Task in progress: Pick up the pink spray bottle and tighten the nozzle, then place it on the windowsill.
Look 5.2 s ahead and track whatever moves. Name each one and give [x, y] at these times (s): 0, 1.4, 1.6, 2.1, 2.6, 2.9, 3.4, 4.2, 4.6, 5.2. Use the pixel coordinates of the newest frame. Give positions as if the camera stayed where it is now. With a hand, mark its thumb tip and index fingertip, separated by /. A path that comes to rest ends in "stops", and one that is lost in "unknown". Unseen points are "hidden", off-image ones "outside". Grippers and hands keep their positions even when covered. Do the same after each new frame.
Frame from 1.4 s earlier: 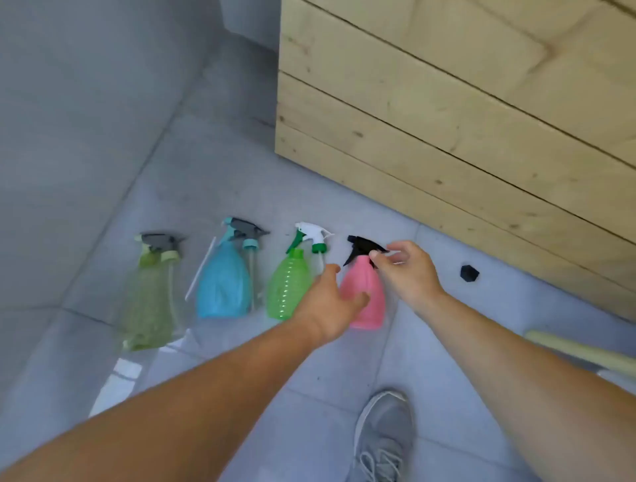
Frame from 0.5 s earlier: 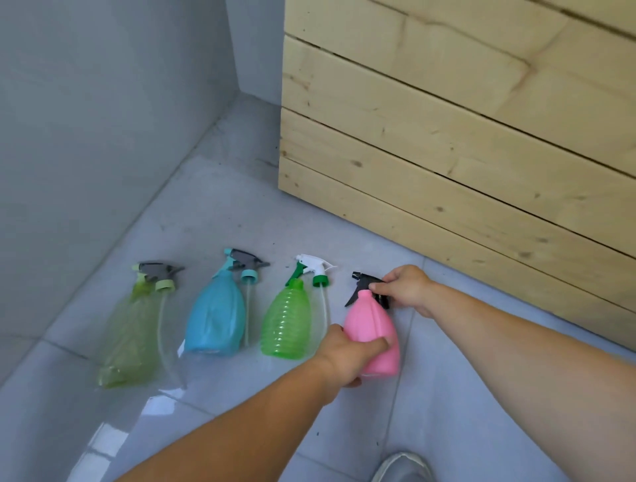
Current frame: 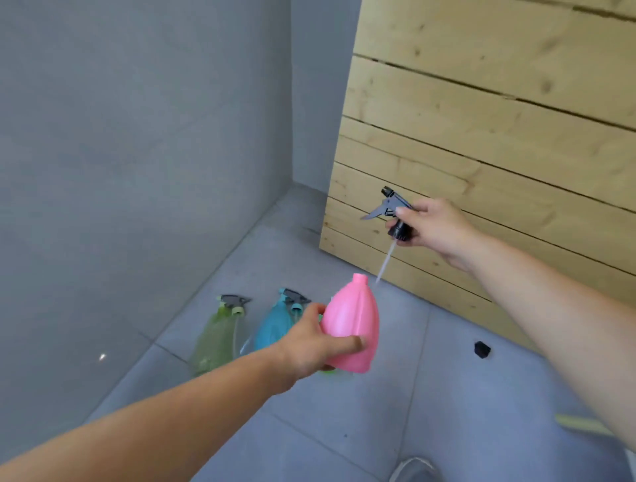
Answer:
pink spray bottle: [352, 324] [219, 307] [248, 274] [209, 309] [223, 297] [245, 246] [251, 247] [246, 244] [133, 134] outside
black spray nozzle: [395, 209] [380, 118] [403, 107] [422, 109] [422, 99] [399, 119] [401, 105] [395, 75] outside hidden
left hand: [365, 343]/[335, 312] [164, 254]/[271, 269] [216, 253]/[260, 243] [152, 231]/[275, 266] [168, 225]/[292, 282] [285, 334]/[198, 146] [254, 282]/[235, 203] [255, 276]/[237, 200] [184, 203]/[154, 112] outside
right hand: [397, 210]/[394, 218] [346, 197]/[341, 159] [360, 184]/[353, 147] [355, 199]/[335, 162] [361, 191]/[333, 142] [359, 162]/[361, 159] [359, 158]/[361, 154] [366, 154]/[356, 147] [188, 155]/[231, 120] outside

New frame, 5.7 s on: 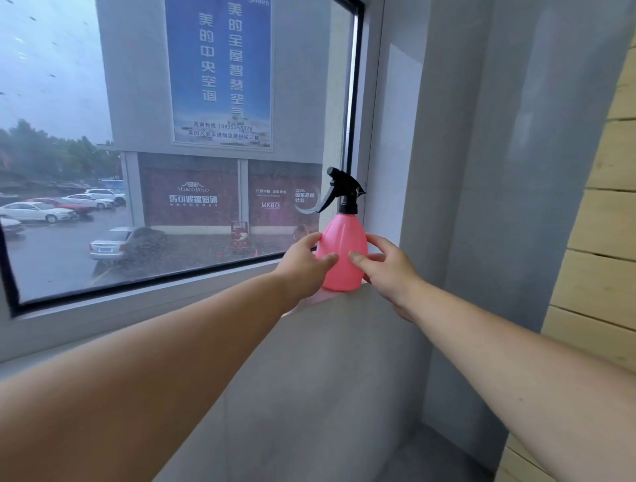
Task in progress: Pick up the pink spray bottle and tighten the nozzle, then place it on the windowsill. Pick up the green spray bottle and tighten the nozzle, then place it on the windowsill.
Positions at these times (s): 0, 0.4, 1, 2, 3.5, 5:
left hand: [336, 255]/[323, 234] [327, 253]/[318, 233] [334, 254]/[310, 233] outside outside outside
right hand: [348, 252]/[354, 234] [342, 249]/[352, 230] [368, 269]/[380, 251] outside outside outside

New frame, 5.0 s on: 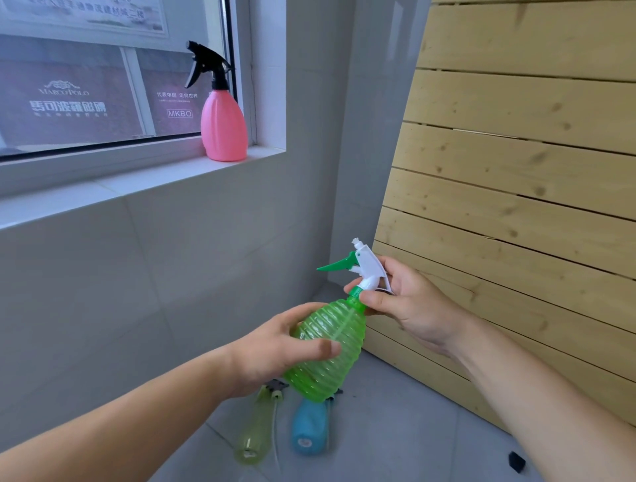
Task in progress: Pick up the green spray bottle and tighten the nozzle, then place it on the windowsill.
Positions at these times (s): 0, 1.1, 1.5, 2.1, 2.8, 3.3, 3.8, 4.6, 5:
green ribbed spray bottle: [328, 348] [333, 344] [336, 344] [335, 335] [337, 335] [343, 331] [342, 324] [322, 300] [237, 211]
white and green spray nozzle: [367, 265] [384, 251] [381, 258] [380, 263] [380, 263] [378, 253] [368, 246] [336, 217] [214, 120]
left hand: [339, 349]/[346, 318] [333, 315]/[366, 334] [336, 325]/[357, 325] [350, 337]/[345, 299] [352, 337]/[348, 303] [357, 330]/[352, 300] [367, 338]/[343, 301] [341, 291]/[323, 276] [222, 201]/[229, 180]
right hand: [360, 294]/[353, 269] [376, 287]/[360, 258] [372, 291]/[361, 265] [356, 279]/[358, 276] [360, 275]/[357, 274] [369, 276]/[363, 269] [364, 270]/[357, 268] [351, 261]/[336, 259] [247, 222]/[239, 182]

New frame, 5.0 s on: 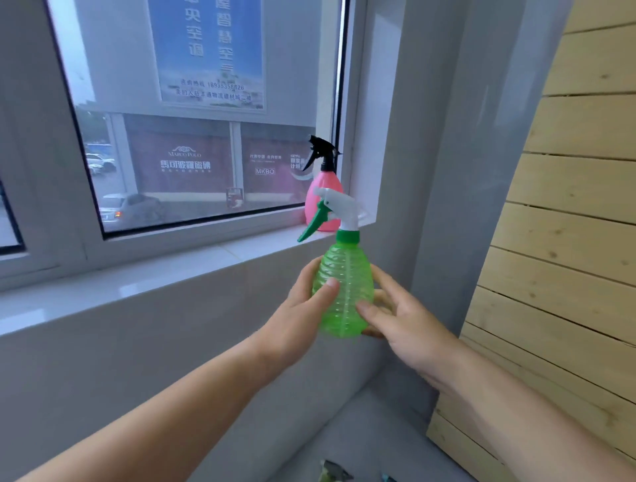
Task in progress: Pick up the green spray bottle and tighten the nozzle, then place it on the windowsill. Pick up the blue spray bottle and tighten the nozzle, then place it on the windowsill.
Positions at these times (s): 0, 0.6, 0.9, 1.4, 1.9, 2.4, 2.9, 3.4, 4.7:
green ribbed spray bottle: [344, 288] [285, 208] stops
white and green spray nozzle: [338, 209] [280, 146] [276, 151] stops
blue spray bottle: outside outside outside outside outside outside outside outside [387, 443]
grey and blue spray nozzle: outside outside outside outside outside outside outside outside [511, 330]
left hand: [333, 279]/[339, 258] [282, 199]/[278, 187] [281, 202]/[276, 190] [274, 198]/[250, 190] [366, 332]/[352, 326] [388, 479]/[370, 467] outside outside [407, 472]/[379, 417]
right hand: [354, 302]/[350, 262] [291, 208]/[288, 193] [288, 209]/[287, 196] [308, 215]/[323, 204] [384, 353]/[384, 350] [425, 478]/outside [398, 479]/[409, 481] outside [519, 336]/[512, 336]

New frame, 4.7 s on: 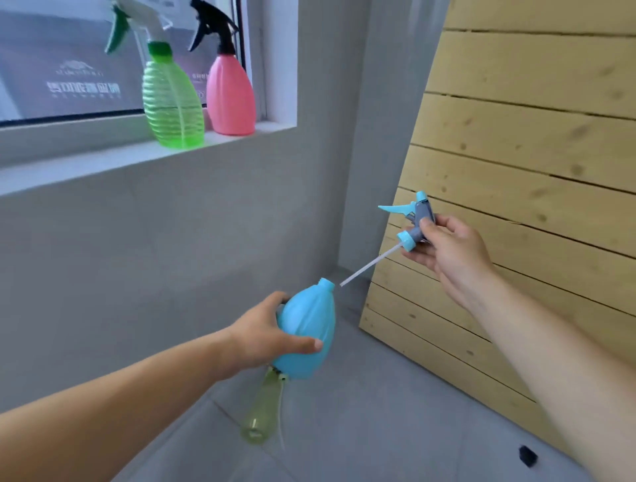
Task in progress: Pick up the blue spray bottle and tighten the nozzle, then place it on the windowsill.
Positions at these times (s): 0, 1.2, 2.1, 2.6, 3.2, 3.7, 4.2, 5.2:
blue spray bottle: [307, 330] [308, 340] [321, 334] [331, 308] [333, 304] [333, 300] [335, 312] [287, 241]
grey and blue spray nozzle: [419, 217] [425, 215] [375, 247] [378, 251] [390, 240] [390, 236] [380, 228] [278, 128]
left hand: [320, 348]/[299, 311] [324, 365]/[304, 314] [334, 339]/[342, 312] [337, 350]/[323, 277] [322, 290]/[316, 296] [345, 327]/[312, 293] [335, 303]/[340, 303] [267, 234]/[280, 223]
right hand: [424, 220]/[419, 222] [431, 224]/[425, 222] [362, 278]/[355, 252] [360, 265]/[355, 263] [374, 256]/[367, 253] [379, 253]/[371, 252] [375, 248]/[366, 247] [300, 248]/[304, 215]

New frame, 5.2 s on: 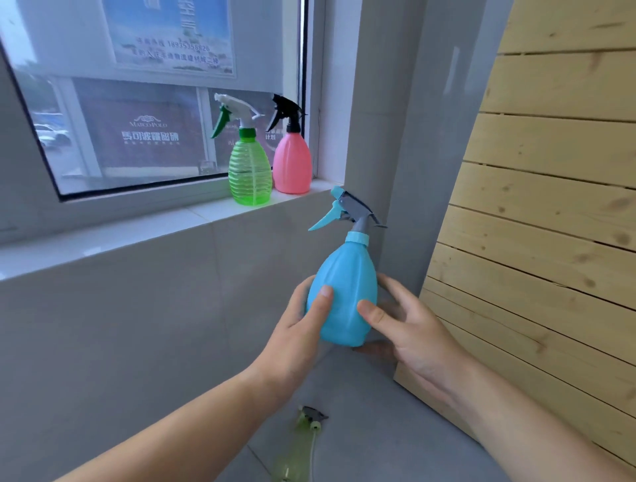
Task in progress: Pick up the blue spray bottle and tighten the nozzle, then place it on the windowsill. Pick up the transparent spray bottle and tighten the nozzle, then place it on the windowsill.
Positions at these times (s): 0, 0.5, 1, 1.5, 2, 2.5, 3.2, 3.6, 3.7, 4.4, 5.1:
blue spray bottle: [344, 293] [219, 198] [182, 182] [183, 181] [178, 178] stops
grey and blue spray nozzle: [352, 209] [194, 106] [156, 100] stops
transparent yellowish spray bottle: [296, 453] [296, 453] [296, 453] [296, 453] [296, 453] [296, 453] [296, 453] [295, 454] [293, 455] [306, 423] [315, 382]
grey and pale green spray nozzle: [313, 415] [313, 415] [313, 415] [313, 415] [313, 415] [313, 415] [313, 415] [308, 415] [306, 416] [346, 355] [463, 259]
left hand: [329, 287]/[338, 277] [200, 196]/[201, 181] [165, 181]/[169, 170] [169, 179]/[160, 166] [228, 219]/[220, 211] [292, 363]/[283, 365] [305, 437]/[278, 435] [308, 444]/[288, 446] [306, 446]/[287, 447] [316, 420]/[303, 407] [327, 398]/[315, 358]
right hand: [358, 301]/[359, 271] [222, 196]/[228, 169] [186, 175]/[190, 151] [192, 174]/[202, 147] [262, 226]/[263, 223] [332, 358]/[335, 359] [313, 409]/[324, 406] [308, 414]/[321, 419] [305, 415]/[318, 421] [345, 359]/[347, 358] [462, 267]/[456, 270]

